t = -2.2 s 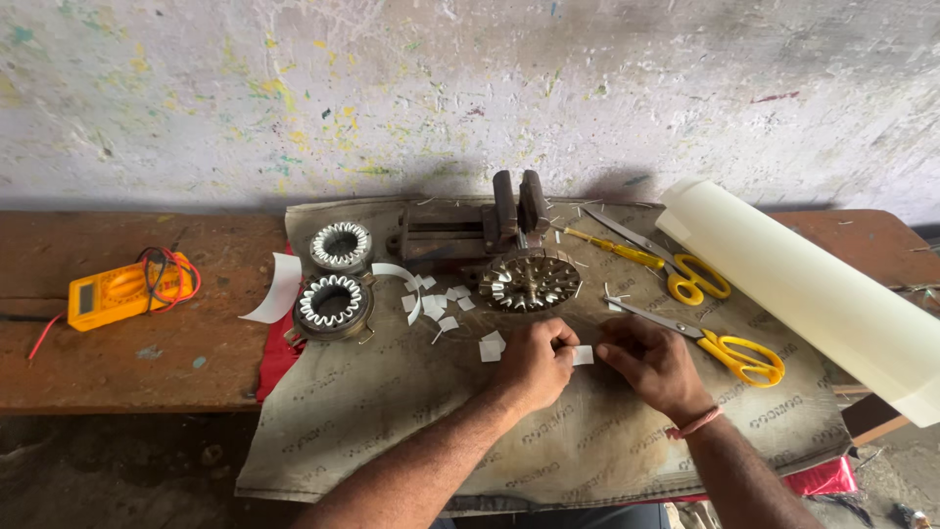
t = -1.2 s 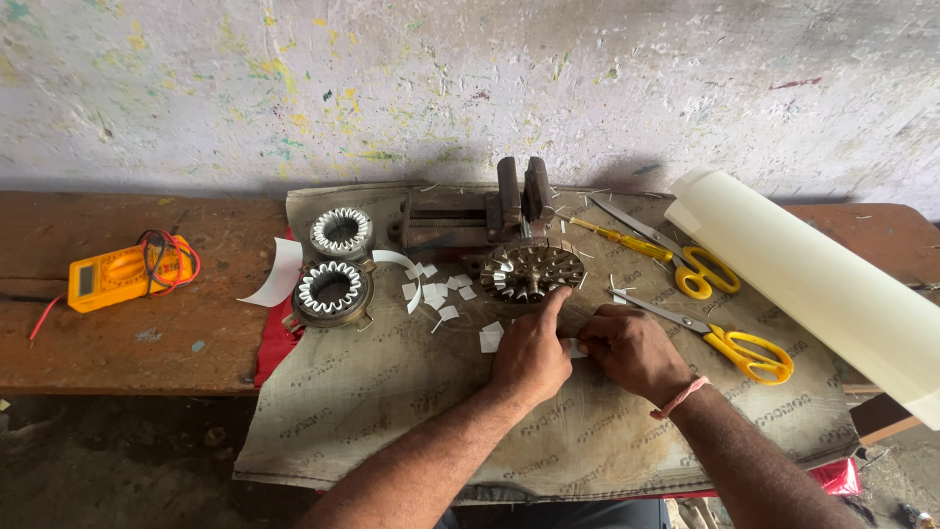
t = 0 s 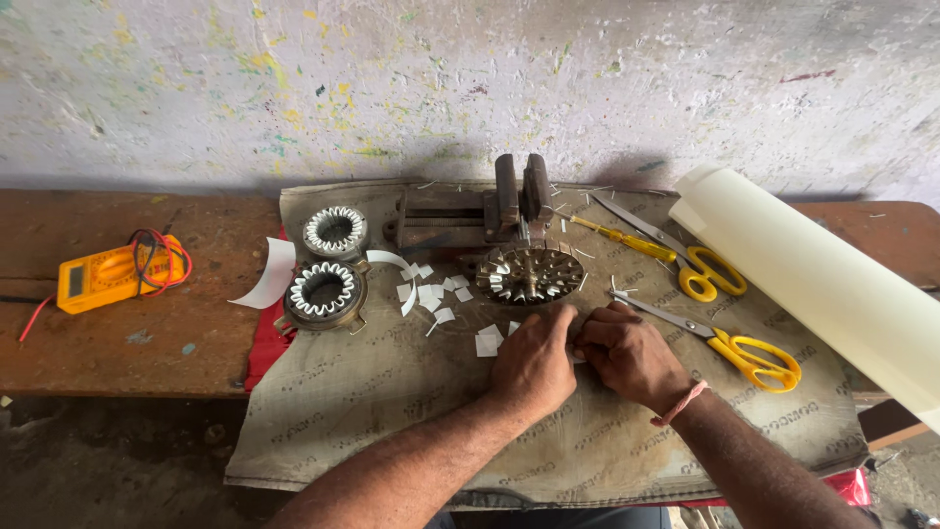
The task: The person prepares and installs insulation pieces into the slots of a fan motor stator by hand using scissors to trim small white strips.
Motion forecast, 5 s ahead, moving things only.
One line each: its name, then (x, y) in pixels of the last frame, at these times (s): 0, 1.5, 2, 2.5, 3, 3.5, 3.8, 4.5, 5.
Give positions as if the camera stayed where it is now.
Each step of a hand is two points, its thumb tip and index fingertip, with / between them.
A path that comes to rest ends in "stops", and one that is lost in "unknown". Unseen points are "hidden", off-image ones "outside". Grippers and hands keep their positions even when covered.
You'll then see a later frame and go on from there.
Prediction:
yellow-handled scissors with shiny blades: (718, 339) (729, 448) (710, 396) (705, 385) (704, 395) (695, 388) (689, 380) (693, 375) (738, 345)
left hand: (560, 351)/(566, 308) (576, 365)/(559, 320) (581, 365)/(570, 299) (572, 375)/(566, 312) (569, 375)/(565, 313) (590, 386)/(551, 306) (555, 355)/(580, 299) (553, 358)/(569, 300) (581, 412)/(581, 358)
right hand: (586, 354)/(578, 346) (650, 355)/(645, 349) (600, 351)/(609, 343) (592, 347)/(610, 346) (601, 339)/(611, 338) (591, 363)/(589, 340) (593, 365)/(585, 337) (602, 382)/(583, 342) (642, 358)/(626, 349)

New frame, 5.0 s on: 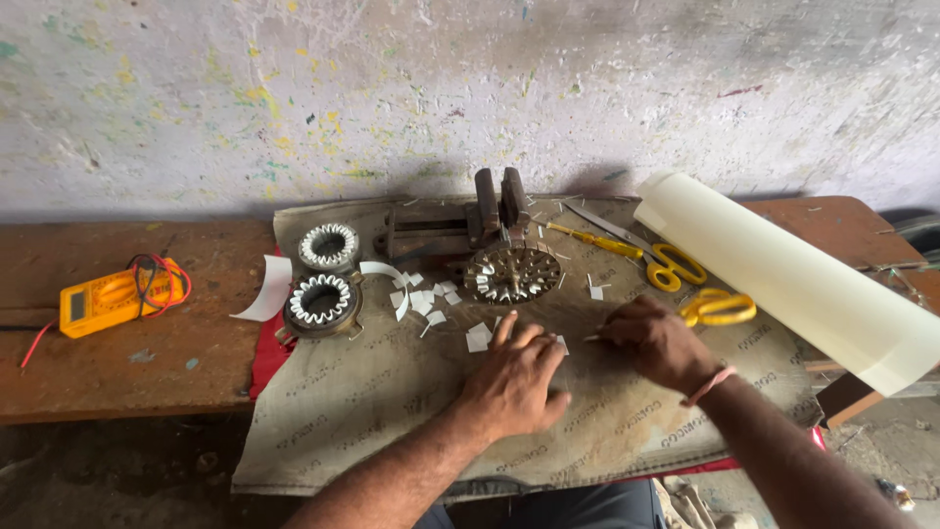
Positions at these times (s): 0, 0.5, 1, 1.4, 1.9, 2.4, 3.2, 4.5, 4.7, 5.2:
yellow-handled scissors with shiny blades: (684, 316) (660, 324) stops
yellow-handled scissors with long dark blades: (648, 250) (638, 251) (641, 245) (631, 259) (627, 274) (542, 331) (547, 328) (651, 277) stops
small white insulation piece: (560, 345) (531, 303) (494, 246) (494, 251) (504, 230) (507, 216) (510, 209) (465, 314) (469, 317) (477, 315)
left hand: (561, 396)/(557, 346) (527, 307)/(537, 303) (493, 238)/(499, 233) (496, 246)/(495, 246) (498, 234)/(495, 213) (509, 220)/(507, 207) (514, 216)/(513, 203) (466, 318)/(464, 304) (471, 320)/(469, 307) (478, 321)/(473, 309)
right hand: (611, 342)/(596, 335) (666, 277)/(650, 254) (647, 265)/(654, 248) (642, 298)/(645, 277) (631, 331)/(629, 284) (554, 407)/(545, 335) (567, 398)/(552, 333) (573, 305)/(557, 282) (569, 307)/(554, 280) (563, 311)/(548, 274)

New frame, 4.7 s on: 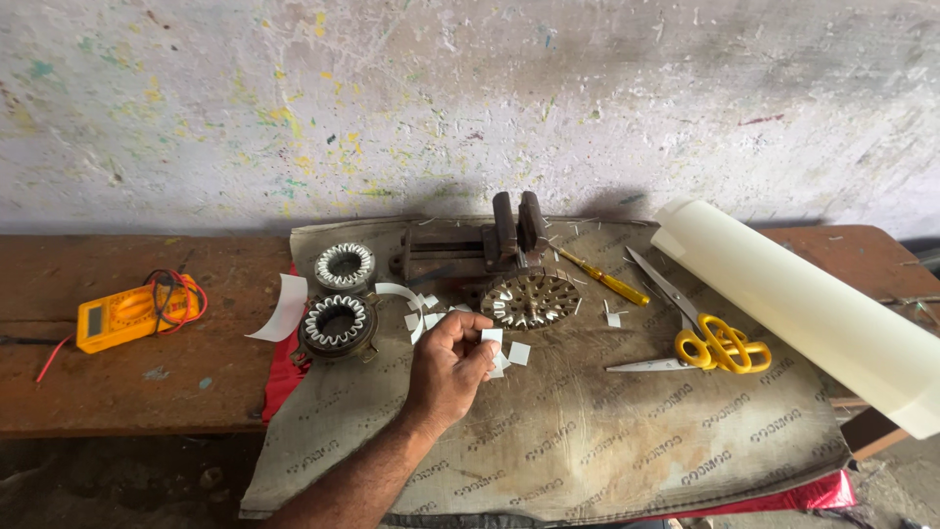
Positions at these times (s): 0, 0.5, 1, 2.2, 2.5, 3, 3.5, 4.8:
small white insulation piece: (492, 339) (500, 339) (492, 361) (498, 366) (499, 367) (570, 367) (566, 371) hidden
left hand: (494, 343)/(492, 330) (501, 344)/(497, 332) (502, 373)/(481, 378) (486, 389)/(460, 399) (501, 378)/(488, 386) (559, 364)/(558, 359) (561, 370)/(557, 317) (555, 370)/(566, 326)
right hand: (597, 337)/(582, 308) (591, 341)/(577, 302) (598, 333)/(591, 286) (546, 312)/(522, 277) (575, 352)/(568, 326) (589, 366)/(585, 352) (573, 368)/(570, 358) (577, 375)/(563, 362)

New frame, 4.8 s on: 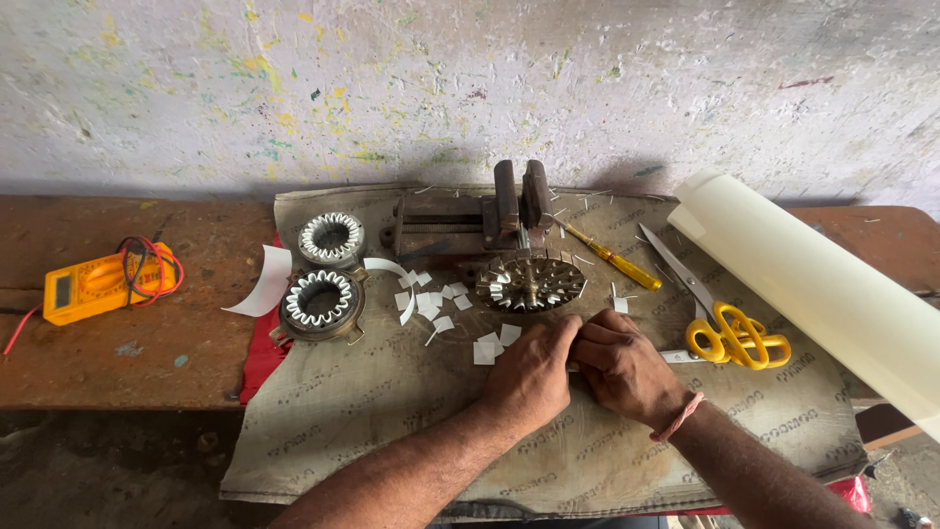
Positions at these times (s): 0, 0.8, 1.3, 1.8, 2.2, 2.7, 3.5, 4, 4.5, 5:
yellow-handled scissors with shiny blades: (702, 354) (702, 354) (723, 348) (735, 422) (705, 410) (692, 412) (712, 392) (679, 381) (678, 387) (703, 376)
small white insulation piece: hidden (569, 367) (563, 368) (570, 359) (576, 360) (575, 359) (574, 352) (571, 352) (568, 347) (575, 366)
left hand: (556, 365)/(570, 318) (536, 374)/(555, 355) (554, 378)/(549, 363) (570, 368)/(560, 313) (557, 383)/(568, 304) (556, 380)/(568, 306) (578, 394)/(546, 306) (543, 371)/(565, 311) (546, 361)/(567, 306) (555, 395)/(570, 347)
right hand: (580, 372)/(565, 358) (609, 385)/(583, 365) (668, 361)/(642, 354) (704, 331)/(692, 290) (596, 359)/(607, 359) (591, 359)/(599, 361) (629, 353)/(613, 337) (598, 382)/(577, 351) (598, 385)/(573, 354) (625, 391)/(598, 367)

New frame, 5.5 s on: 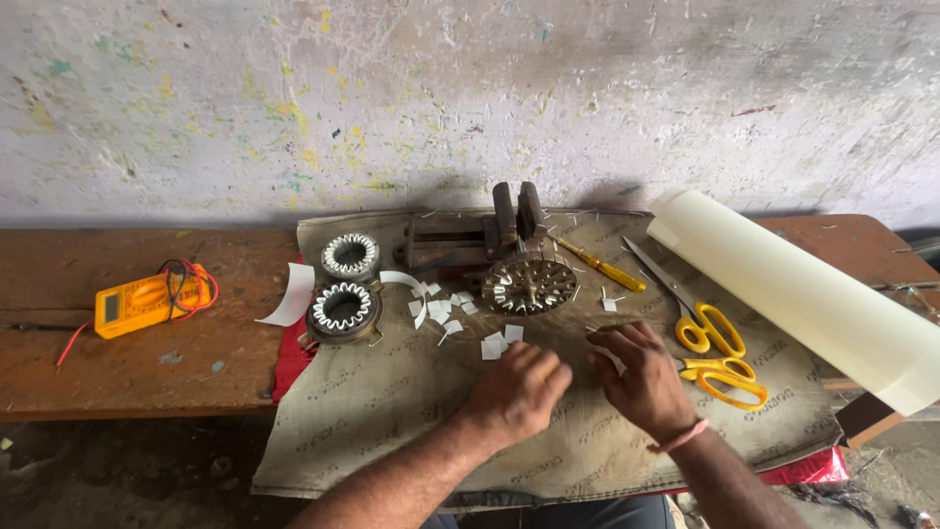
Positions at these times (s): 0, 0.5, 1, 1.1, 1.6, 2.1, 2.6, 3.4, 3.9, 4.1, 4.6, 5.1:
small white insulation piece: (554, 345) (534, 340) (510, 358) (509, 356) (514, 328) (518, 301) (522, 274) hidden hidden hidden hidden hidden
left hand: (557, 375)/(561, 377) (529, 346)/(530, 342) (503, 359)/(500, 358) (500, 360)/(500, 355) (488, 339)/(484, 337) (492, 329)/(490, 330) (483, 227)/(485, 225) (476, 238)/(477, 233) (478, 240)/(479, 237) (477, 240)/(480, 237) (480, 244)/(480, 238) (489, 262)/(495, 238)
right hand: (594, 354)/(589, 334) (539, 351)/(542, 346) (520, 363)/(520, 359) (524, 364)/(522, 361) (497, 354)/(496, 323) (494, 340)/(491, 322) (518, 282)/(527, 279) (514, 264)/(518, 262) (517, 261)/(522, 263) (518, 262)/(521, 263) (509, 258)/(518, 255) (509, 260)/(512, 258)

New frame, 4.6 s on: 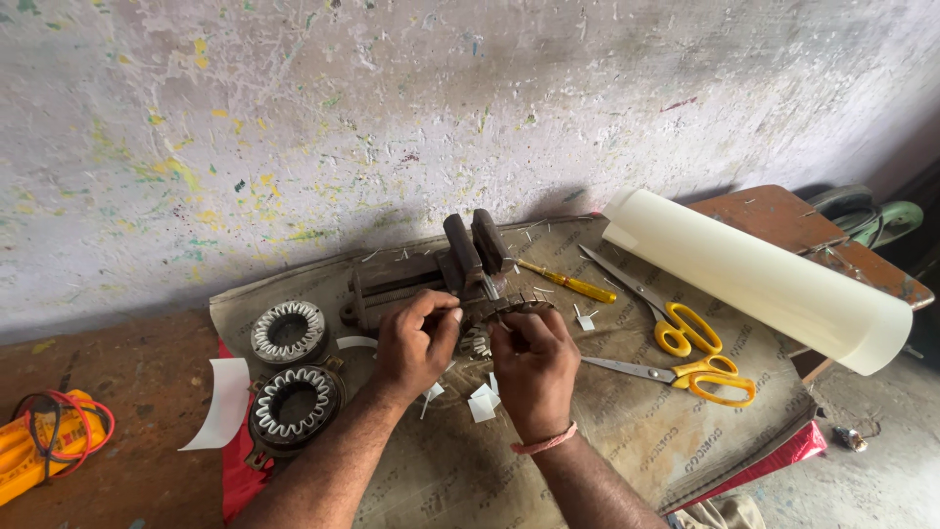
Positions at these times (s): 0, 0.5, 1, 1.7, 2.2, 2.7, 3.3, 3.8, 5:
small white insulation piece: hidden hidden hidden (498, 324) (497, 320) (492, 327) (491, 338) (485, 344) (500, 323)
left hand: (455, 312)/(453, 304) (469, 331)/(470, 301) (470, 330)/(471, 304) (469, 331)/(471, 310) (480, 336)/(486, 300) (475, 330)/(480, 303) (484, 348)/(488, 338) (479, 352)/(477, 354) (456, 314)/(460, 314)
right hand: (495, 325)/(505, 320) (495, 327)/(501, 326) (494, 329)/(496, 325) (506, 330)/(513, 325) (502, 340)/(504, 323) (502, 338)/(506, 314) (498, 344)/(499, 340) (493, 355)/(493, 349) (499, 331)/(510, 327)

